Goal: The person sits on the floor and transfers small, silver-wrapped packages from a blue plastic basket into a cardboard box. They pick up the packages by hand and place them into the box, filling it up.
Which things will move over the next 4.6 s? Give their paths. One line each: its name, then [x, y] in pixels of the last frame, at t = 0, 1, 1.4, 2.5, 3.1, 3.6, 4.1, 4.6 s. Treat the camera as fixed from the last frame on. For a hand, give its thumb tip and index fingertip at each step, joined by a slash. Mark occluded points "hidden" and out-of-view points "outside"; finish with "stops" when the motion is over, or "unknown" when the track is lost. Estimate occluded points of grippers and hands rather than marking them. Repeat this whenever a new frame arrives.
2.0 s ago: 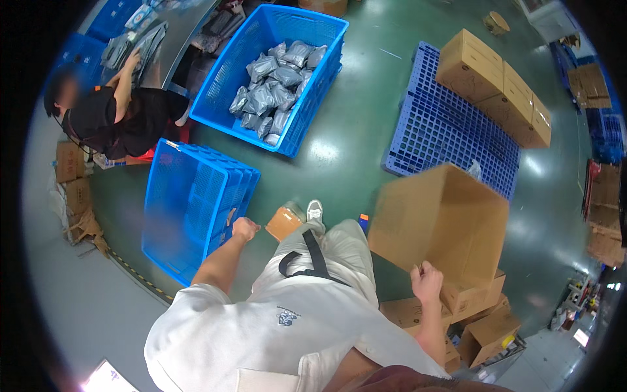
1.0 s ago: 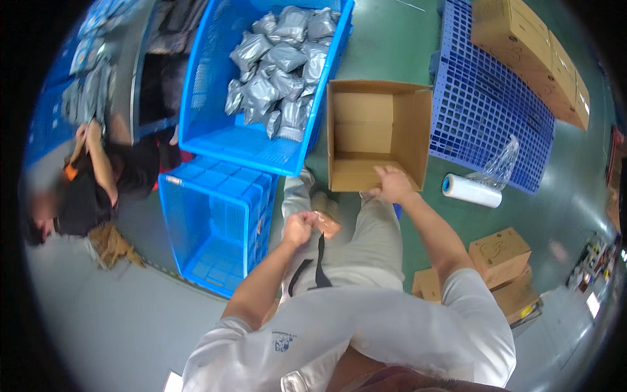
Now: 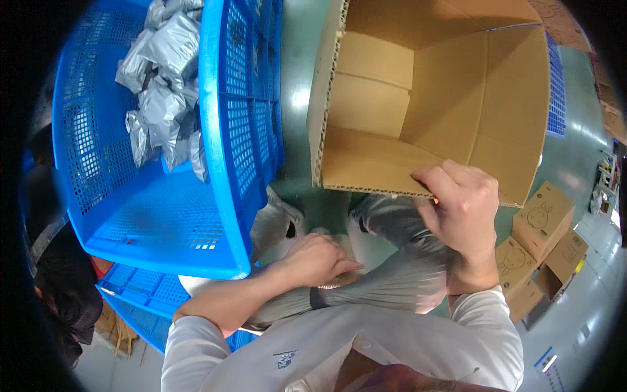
large open cardboard box: [426, 103] [446, 115] [419, 120] stops
silver-wrapped package: [176, 44] [176, 44] [176, 44] [195, 38] [468, 98] [429, 109] [404, 103] [407, 107]
silver-wrapped package: hidden hidden hidden hidden hidden [170, 100] hidden [403, 74]
left hand: [355, 269]/[335, 265] [331, 181]/[306, 125] [202, 197]/[170, 157] [203, 36]/[194, 51] [144, 9]/[186, 10] [183, 95]/[149, 108] unknown
right hand: [420, 195]/[427, 187] [515, 153]/[521, 147] [500, 222]/[506, 214] [332, 284]/[340, 279] [548, 182]/[531, 68] [422, 97]/[448, 89] [397, 91]/[418, 88] [406, 96]/[419, 94]

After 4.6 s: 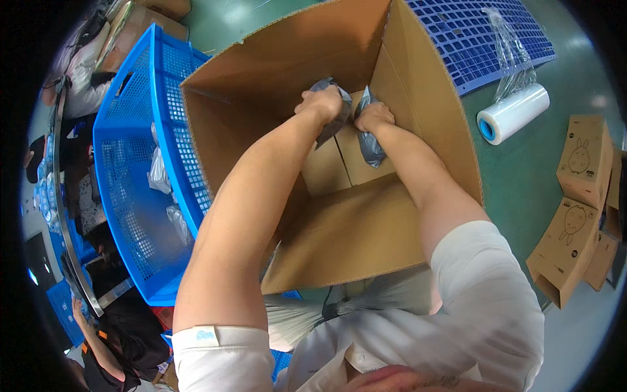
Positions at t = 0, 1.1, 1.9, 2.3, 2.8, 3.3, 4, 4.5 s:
silver-wrapped package: [369, 129] [376, 104] stops
silver-wrapped package: [331, 110] [333, 128] [358, 100] [349, 100] [362, 113] stops
silver-wrapped package: hidden hidden hidden hidden [178, 159] [178, 159] [177, 153] [83, 303]
left hand: [328, 89]/[309, 98] [334, 136]/[318, 140] [352, 118]/[354, 110] [371, 107]/[368, 106] [266, 111]/[280, 85] [198, 202]/[194, 199] [200, 156]/[175, 162] [129, 295]/[77, 210]
right hand: [364, 121]/[379, 112] [376, 118]/[391, 107] [359, 133]/[352, 115] [358, 139]/[352, 128] [337, 134]/[335, 112] [340, 246]/[321, 235] [347, 243]/[343, 234] [148, 318]/[141, 192]

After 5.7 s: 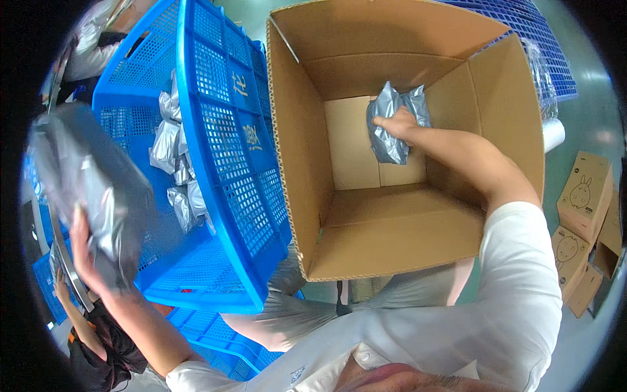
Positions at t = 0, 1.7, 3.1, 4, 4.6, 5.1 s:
silver-wrapped package: [387, 124] [366, 113] stops
silver-wrapped package: [95, 191] [335, 115] [342, 136] stops
silver-wrapped package: hidden hidden [226, 178] [209, 187] [206, 193] [142, 213]
left hand: [76, 220]/[82, 199] [357, 135]/[350, 129] [231, 191]/[225, 186] [249, 206]/[234, 182] [263, 191]/[253, 180] [122, 229]/[126, 190]
right hand: [374, 121]/[403, 113] [377, 149]/[373, 127] [327, 307]/[330, 296] [334, 289]/[333, 275] [329, 290]/[332, 277] [242, 355]/[210, 254]

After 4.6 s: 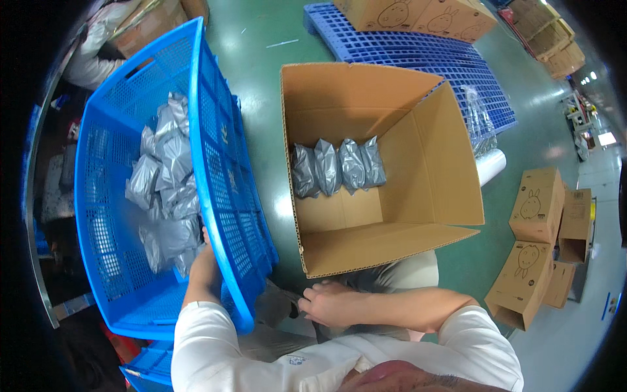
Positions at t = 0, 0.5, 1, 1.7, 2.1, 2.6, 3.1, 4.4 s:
silver-wrapped package: [173, 238] [131, 236] [345, 242] [416, 169] [442, 173] [390, 194] [378, 198] [372, 211]
silver-wrapped package: hidden hidden hidden hidden hidden [183, 271] [170, 272] [353, 164]
left hand: [229, 240]/[219, 229] [117, 232]/[122, 198] [190, 235]/[177, 231] [175, 261]/[172, 263] [214, 250]/[206, 252] [190, 248]/[183, 250] [207, 267]/[197, 267] [294, 169]/[290, 142]
right hand: [310, 317]/[311, 305] [267, 338]/[236, 240] [452, 209]/[350, 155] [437, 151]/[426, 150] [469, 159]/[449, 154] [383, 191]/[396, 183] [375, 197]/[397, 190] [355, 152]/[350, 157]

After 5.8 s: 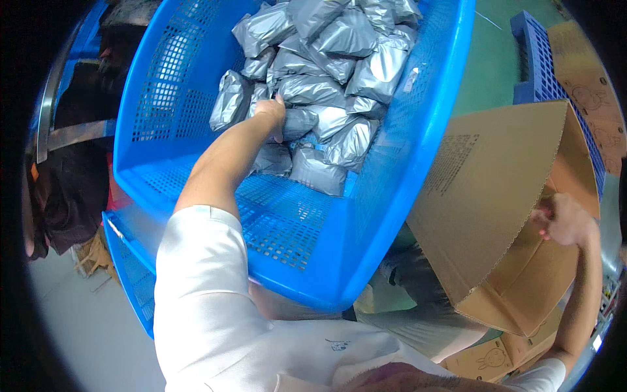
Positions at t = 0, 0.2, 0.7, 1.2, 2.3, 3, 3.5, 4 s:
silver-wrapped package: [293, 122] [279, 122] [534, 100] [504, 225] hidden [459, 215] stops
silver-wrapped package: hidden hidden hidden [243, 152] [525, 212] [421, 188] hidden hidden
left hand: [275, 141]/[280, 107] [278, 132]/[260, 116] [347, 126]/[341, 91] [257, 165]/[266, 136] [533, 226]/[528, 174] [577, 207]/[576, 164] [271, 61]/[265, 59] [288, 48]/[285, 73]
right hand: [538, 221]/[550, 228] [558, 171]/[560, 178] unknown

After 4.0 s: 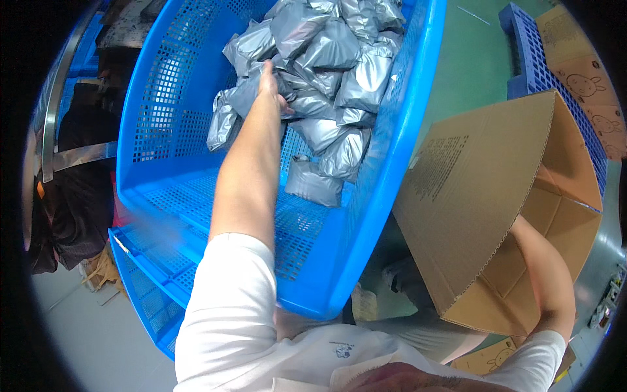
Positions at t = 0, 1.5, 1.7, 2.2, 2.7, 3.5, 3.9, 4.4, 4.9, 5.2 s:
silver-wrapped package: [253, 92] [548, 222] [516, 221] [503, 189] [506, 191] [512, 194] hidden hidden hidden hidden
silver-wrapped package: hidden [281, 16] [281, 33] [521, 38] [525, 187] [495, 178] hidden hidden hidden hidden
silver-wrapped package: [330, 46] hidden hidden hidden hidden hidden [323, 43] [328, 46] [550, 138] [561, 189]
left hand: [273, 65]/[273, 89] [293, 13]/[275, 21] [275, 17]/[287, 27] unknown
right hand: [476, 210]/[472, 201] [562, 243]/[560, 220] [516, 218]/[526, 217] [496, 190]/[511, 192] [529, 166]/[513, 159] [477, 190]/[484, 177] [478, 202]/[474, 184] [545, 181]/[546, 171] unknown

